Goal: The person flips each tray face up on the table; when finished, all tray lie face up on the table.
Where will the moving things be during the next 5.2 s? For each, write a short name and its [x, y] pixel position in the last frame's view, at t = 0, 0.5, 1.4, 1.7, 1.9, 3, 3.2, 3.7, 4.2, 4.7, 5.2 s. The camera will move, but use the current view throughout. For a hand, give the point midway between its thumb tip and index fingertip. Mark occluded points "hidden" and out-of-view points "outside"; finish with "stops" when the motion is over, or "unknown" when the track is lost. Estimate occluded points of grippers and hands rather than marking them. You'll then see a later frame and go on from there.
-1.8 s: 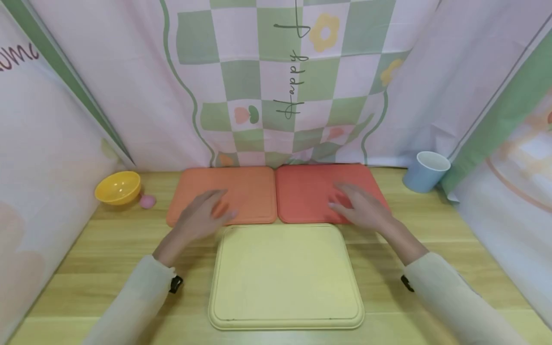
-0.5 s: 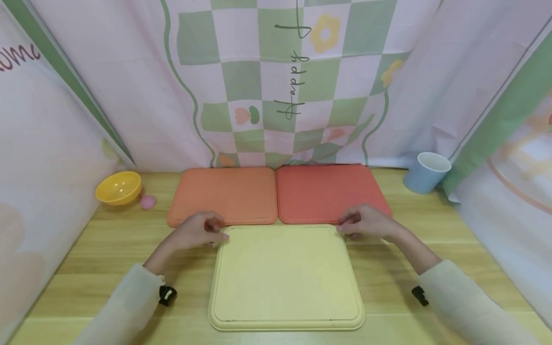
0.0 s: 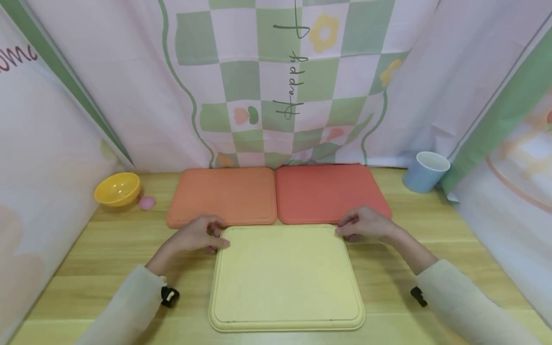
yellow tray: [286, 275] [285, 275] [288, 265] [291, 258] [291, 257] [280, 245] [277, 245] [273, 250] [269, 250] [260, 243] [262, 239]
left hand: [239, 236] [240, 238] [240, 235] [243, 224] [248, 216] [322, 199] [340, 205] [352, 215] [336, 212] [310, 197] [270, 170]
right hand: [348, 230] [347, 231] [348, 213] [346, 197] [345, 192] [324, 160] [319, 156] [313, 153] [306, 150] [299, 147] [303, 159]

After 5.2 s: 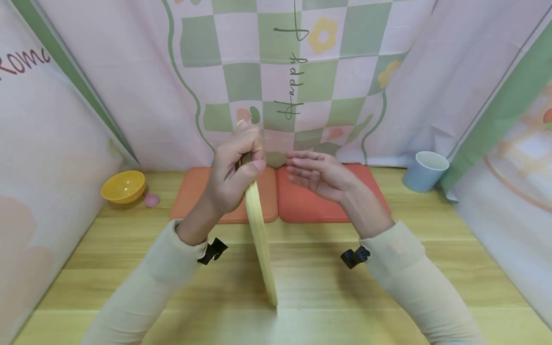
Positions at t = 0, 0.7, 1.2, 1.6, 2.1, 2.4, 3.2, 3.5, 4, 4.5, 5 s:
yellow tray: [260, 230] [267, 199] [262, 193] [261, 192] [266, 193] [270, 191] [278, 200] [279, 207] [276, 219] [275, 230] [278, 235]
left hand: [268, 166] [247, 156] [234, 154] [222, 155] [230, 156] [225, 140] [231, 167] [230, 174] [228, 181] [232, 193] [232, 199]
right hand: [302, 158] [310, 188] [306, 200] [310, 201] [323, 198] [335, 194] [350, 189] [352, 189] [347, 193] [343, 201] [343, 199]

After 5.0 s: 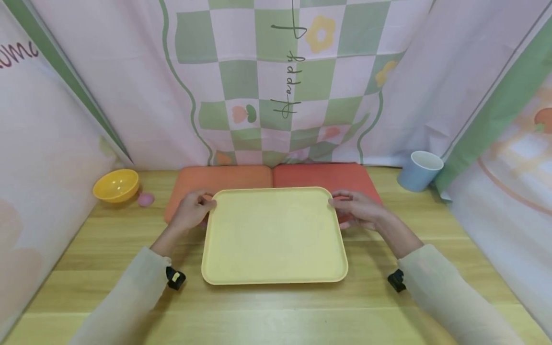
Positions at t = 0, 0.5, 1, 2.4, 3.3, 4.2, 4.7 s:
yellow tray: [274, 235] [276, 244] [278, 252] [278, 268] stops
left hand: [228, 198] [231, 207] [231, 216] [232, 227] [252, 205] [276, 193] [285, 196]
right hand: [339, 199] [341, 206] [342, 213] [344, 226] [358, 199] [383, 187] [388, 187]

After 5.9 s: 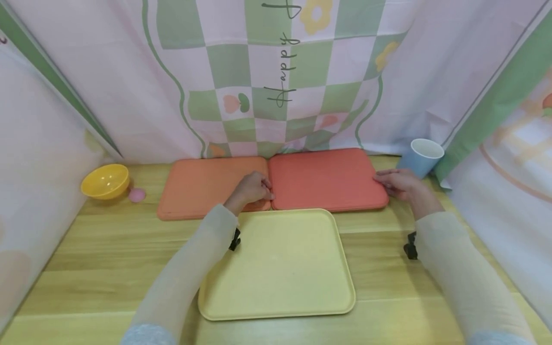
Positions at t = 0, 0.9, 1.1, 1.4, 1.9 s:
red tray: [326, 179] [330, 172] [330, 169] [330, 165] [327, 156]
left hand: [284, 193] [284, 190] [284, 185] [288, 174] [295, 164]
right hand: [386, 174] [391, 152] [393, 145] [391, 135] [382, 117]

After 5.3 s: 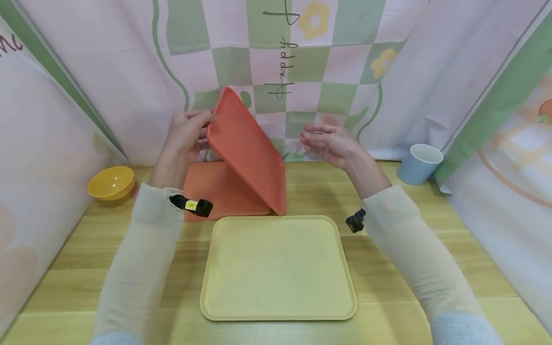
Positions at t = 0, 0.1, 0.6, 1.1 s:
left hand: [231, 114] [229, 115] [223, 122] [217, 126]
right hand: [316, 131] [317, 133] [325, 145] [334, 154]

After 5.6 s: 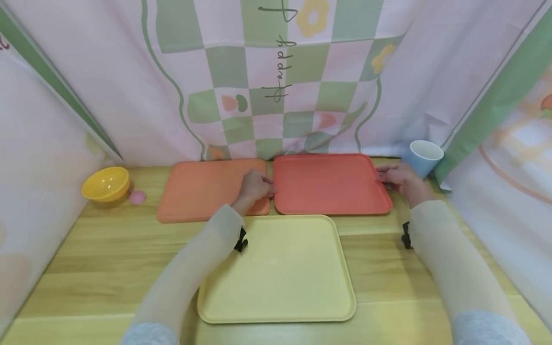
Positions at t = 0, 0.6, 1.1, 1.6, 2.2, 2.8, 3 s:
left hand: [287, 186] [286, 184] [272, 176] [251, 171] [232, 174] [210, 177] [203, 179]
right hand: [387, 172] [386, 172] [377, 162] [350, 161] [323, 160] [303, 162] [298, 162]

